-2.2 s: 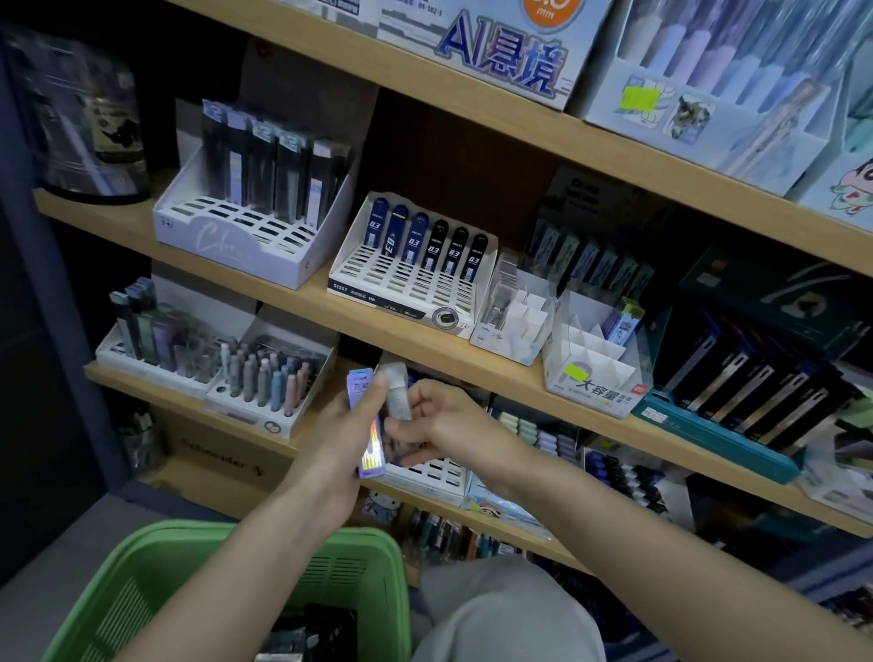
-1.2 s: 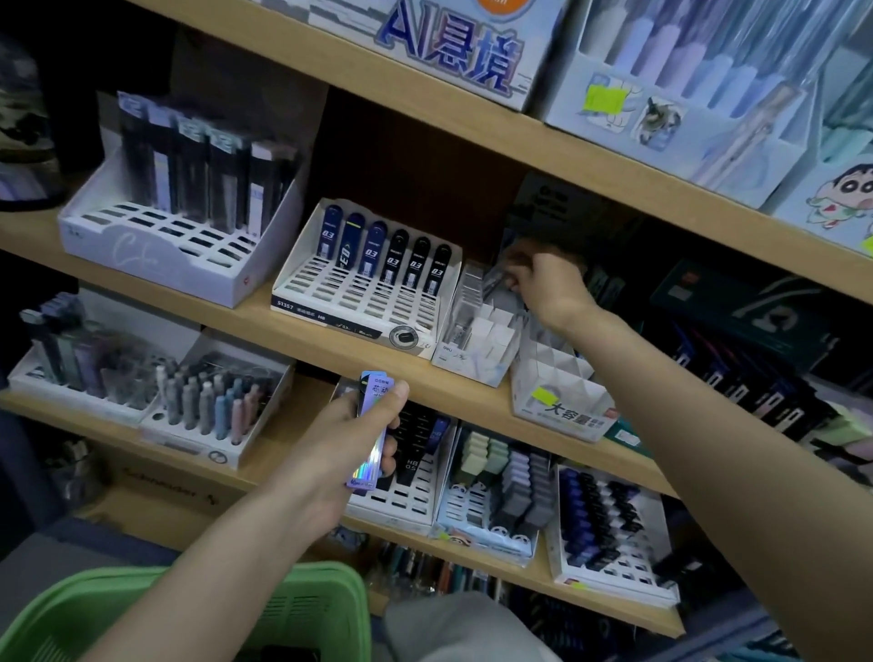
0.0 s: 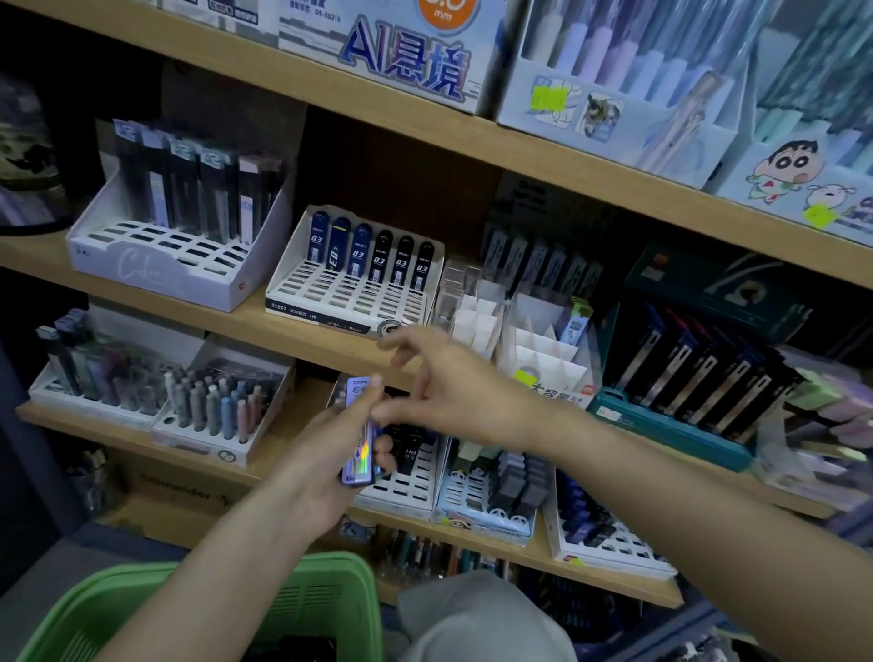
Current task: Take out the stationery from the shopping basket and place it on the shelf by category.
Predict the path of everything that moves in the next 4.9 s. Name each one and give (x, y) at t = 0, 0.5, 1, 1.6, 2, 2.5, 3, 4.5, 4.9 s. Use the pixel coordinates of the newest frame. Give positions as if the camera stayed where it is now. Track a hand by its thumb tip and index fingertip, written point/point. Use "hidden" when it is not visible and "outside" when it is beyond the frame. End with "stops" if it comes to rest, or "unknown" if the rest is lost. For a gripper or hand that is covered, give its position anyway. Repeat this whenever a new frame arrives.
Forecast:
purple holographic lead case: (359, 431) (388, 408) (439, 418) (558, 412) (598, 318) (580, 326) hidden hidden hidden
black 2B lead case: hidden (365, 441) (381, 433) (464, 388) (469, 426) (457, 427) (455, 425) (409, 252) (400, 258)
light blue lead case: hidden (347, 387) (386, 376) (479, 368) (484, 393) (471, 399) hidden (252, 375) (267, 377)
left hand: (388, 373)/(404, 398) (378, 387)/(409, 391) (423, 402)/(420, 399) (508, 387)/(501, 397) (487, 390)/(497, 421) (477, 392)/(483, 398) (467, 386)/(477, 399) (254, 338)/(276, 335) (264, 342)/(294, 335)
right hand: (369, 406)/(372, 344) (373, 431)/(376, 350) (453, 419)/(424, 400) (524, 413)/(533, 391) (600, 295)/(593, 289) (595, 312)/(591, 303) (578, 307)/(560, 291) (408, 240)/(416, 251) (405, 244)/(410, 251)

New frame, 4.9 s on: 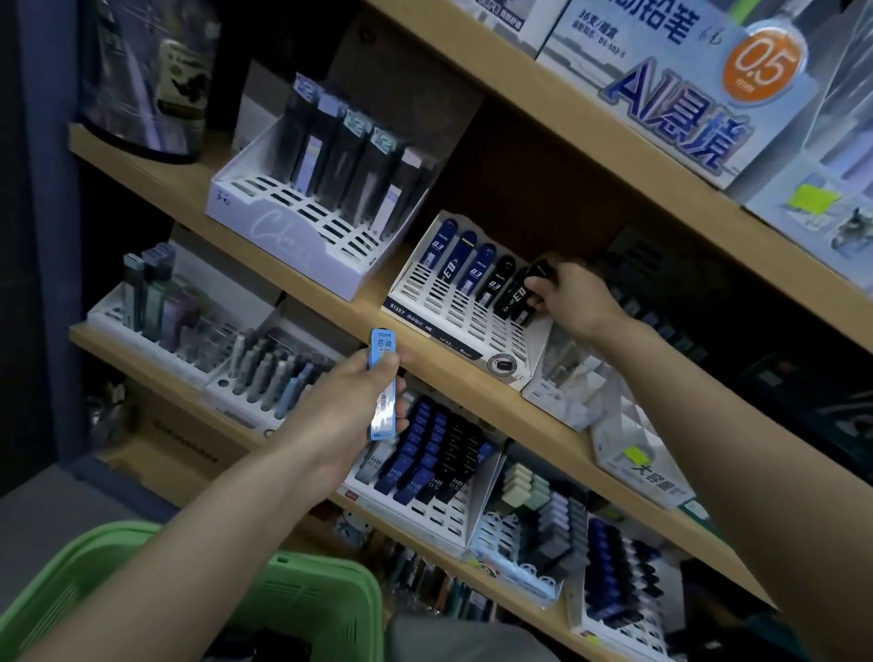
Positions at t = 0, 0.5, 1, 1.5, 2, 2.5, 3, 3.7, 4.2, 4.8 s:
light blue lead case: (383, 385) (387, 389) (410, 388) (462, 397) (552, 459) (760, 427) (702, 432) (704, 432) (755, 444) hidden
navy 2B lead case: hidden hidden (395, 358) (401, 434) (431, 419) (544, 484) (575, 498) (583, 496) (547, 437) (477, 246)
left hand: (391, 348)/(419, 347) (396, 355)/(423, 357) (415, 365)/(432, 352) (423, 362)/(451, 408) (473, 409)/(476, 416) (552, 454)/(582, 458) (582, 480)/(592, 496) (593, 487)/(608, 492) (540, 434)/(537, 430) (449, 348)/(456, 308)
right hand: (528, 276)/(527, 284) (522, 275)/(521, 262) (495, 292)/(495, 266) (466, 374)/(483, 369) (536, 475)/(545, 428) (787, 409)/(780, 395) (704, 405)/(701, 401) (711, 395)/(701, 376) (559, 446)/(563, 422) (489, 225)/(495, 217)

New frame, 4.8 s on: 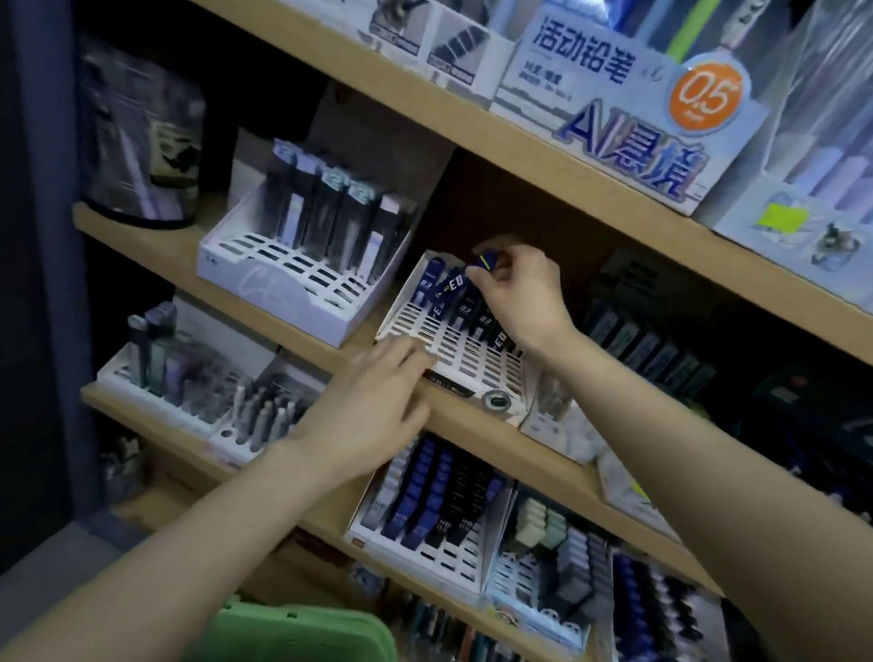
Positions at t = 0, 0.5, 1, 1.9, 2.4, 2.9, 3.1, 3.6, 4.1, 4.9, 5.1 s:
navy 2B lead case: (461, 283) (422, 282) stops
left hand: (437, 389)/(443, 346) (421, 404)/(424, 365) (416, 410)/(423, 365) outside/(161, 657) outside outside outside outside outside outside outside
right hand: (470, 261)/(476, 253) (420, 257)/(415, 249) (427, 260)/(430, 255) (297, 549)/(299, 529) outside outside outside outside outside outside outside

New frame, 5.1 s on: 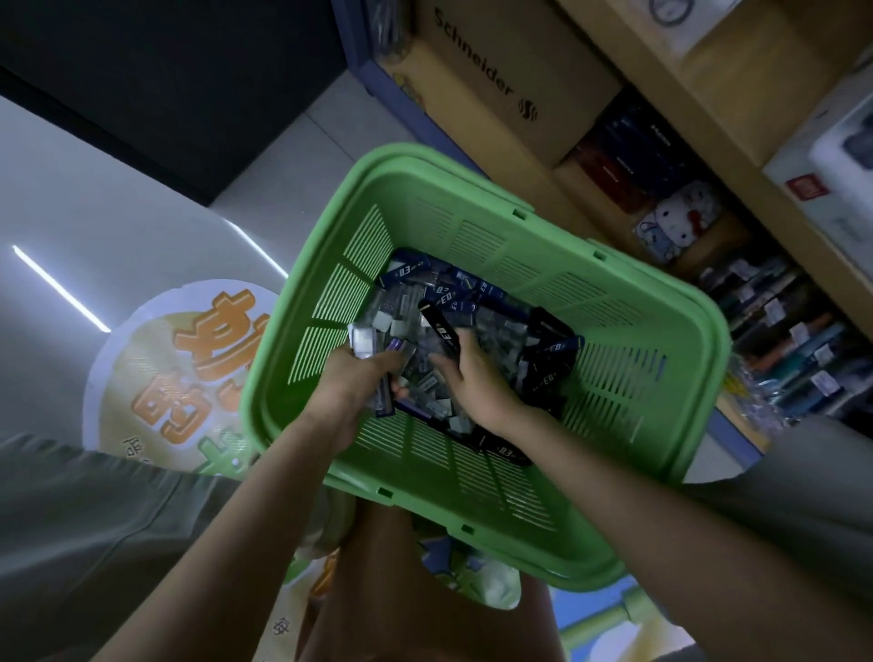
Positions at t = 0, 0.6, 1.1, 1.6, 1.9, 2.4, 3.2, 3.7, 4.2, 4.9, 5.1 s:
black 2B lead case: (442, 332) (503, 248) (837, 199) hidden hidden hidden hidden hidden hidden hidden hidden
clear lead refill case: hidden (472, 351) (679, 267) hidden hidden hidden hidden hidden hidden hidden hidden
navy 2B lead case: (383, 388) (446, 389) (605, 392) hidden hidden hidden hidden hidden hidden hidden hidden
white-capped translucent lead case: (364, 347) (423, 363) (569, 316) hidden hidden hidden hidden hidden hidden hidden hidden
left hand: (407, 354)/(397, 353) (492, 364)/(483, 364) (696, 320)/(700, 343) unknown
right hand: (431, 349)/(443, 334) (478, 270)/(456, 289) (793, 231)/(723, 246) unknown

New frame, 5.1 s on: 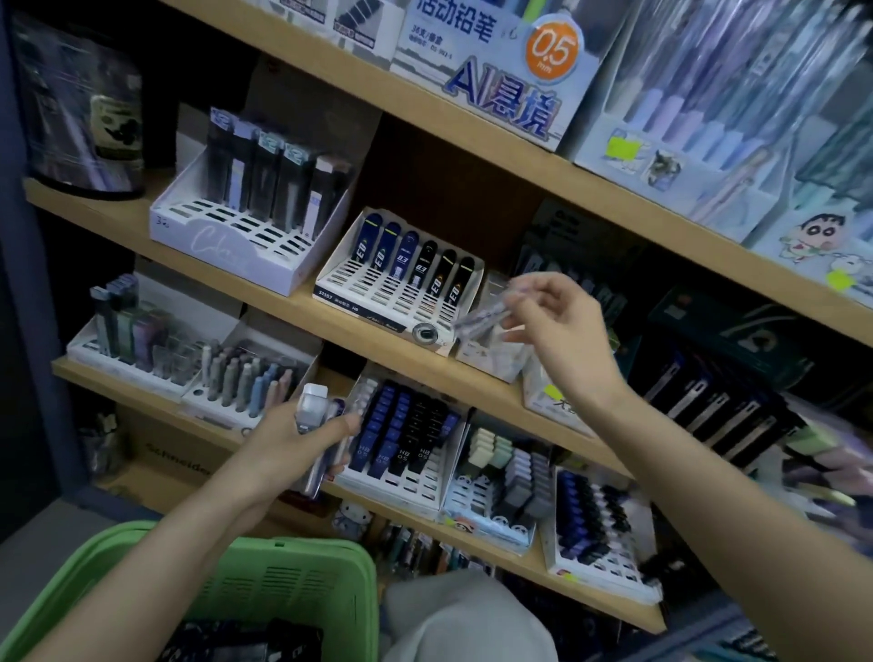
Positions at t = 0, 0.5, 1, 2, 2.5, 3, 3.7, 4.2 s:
clear lead refill case: (486, 318) (524, 288) (507, 294) (509, 298) hidden hidden hidden hidden
clear lead refill case: (348, 434) (390, 421) (412, 419) (438, 406) (459, 403) (528, 332) (512, 298) (508, 299)
navy 2B lead case: (325, 448) (376, 437) (397, 436) (422, 433) (445, 435) (440, 428) (434, 419) (429, 417)
white-capped translucent lead case: (311, 415) (356, 402) (378, 402) (403, 397) (424, 399) (414, 398) (409, 389) (403, 390)
left hand: (358, 415)/(353, 439) (405, 395)/(409, 416) (427, 397)/(432, 406) (455, 392)/(457, 407) (478, 393)/(477, 409) (467, 383)/(470, 398) (459, 375)/(466, 397) (453, 373)/(457, 388)
right hand: (511, 289)/(508, 286) (552, 270)/(548, 272) (509, 291)/(509, 286) (516, 280)/(512, 278) (461, 351)/(466, 386) (546, 305)/(540, 295) (508, 281)/(517, 269) (512, 281)/(516, 262)

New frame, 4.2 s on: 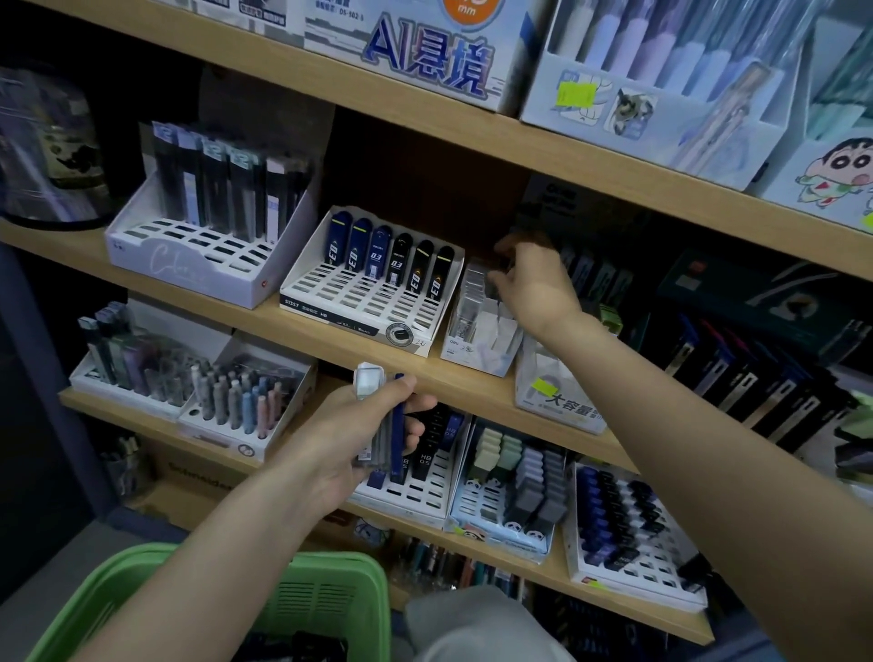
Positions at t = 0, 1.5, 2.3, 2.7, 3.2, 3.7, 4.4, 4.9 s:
navy 2B lead case: (397, 427) (364, 242) (356, 249) stops
clear lead refill case: hidden (227, 412) (245, 402) (257, 397) (246, 393) (336, 337) (517, 270) (499, 286)
white-capped translucent lead case: (368, 399) (190, 368) (217, 366) (222, 375) (202, 376) (229, 398) (348, 405) (363, 400)
left hand: (421, 376)/(432, 392) (237, 333)/(250, 346) (265, 342)/(252, 353) (253, 334)/(269, 342) (226, 329)/(256, 344) (269, 366)/(261, 396) (370, 374)/(369, 389) (389, 369)/(390, 387)
right hand: (495, 267)/(500, 246) (357, 214)/(355, 220) (344, 235)/(344, 226) (336, 233)/(340, 200) (226, 395)/(238, 373) (321, 327)/(324, 310) (541, 240)/(539, 243) (495, 267)/(494, 272)

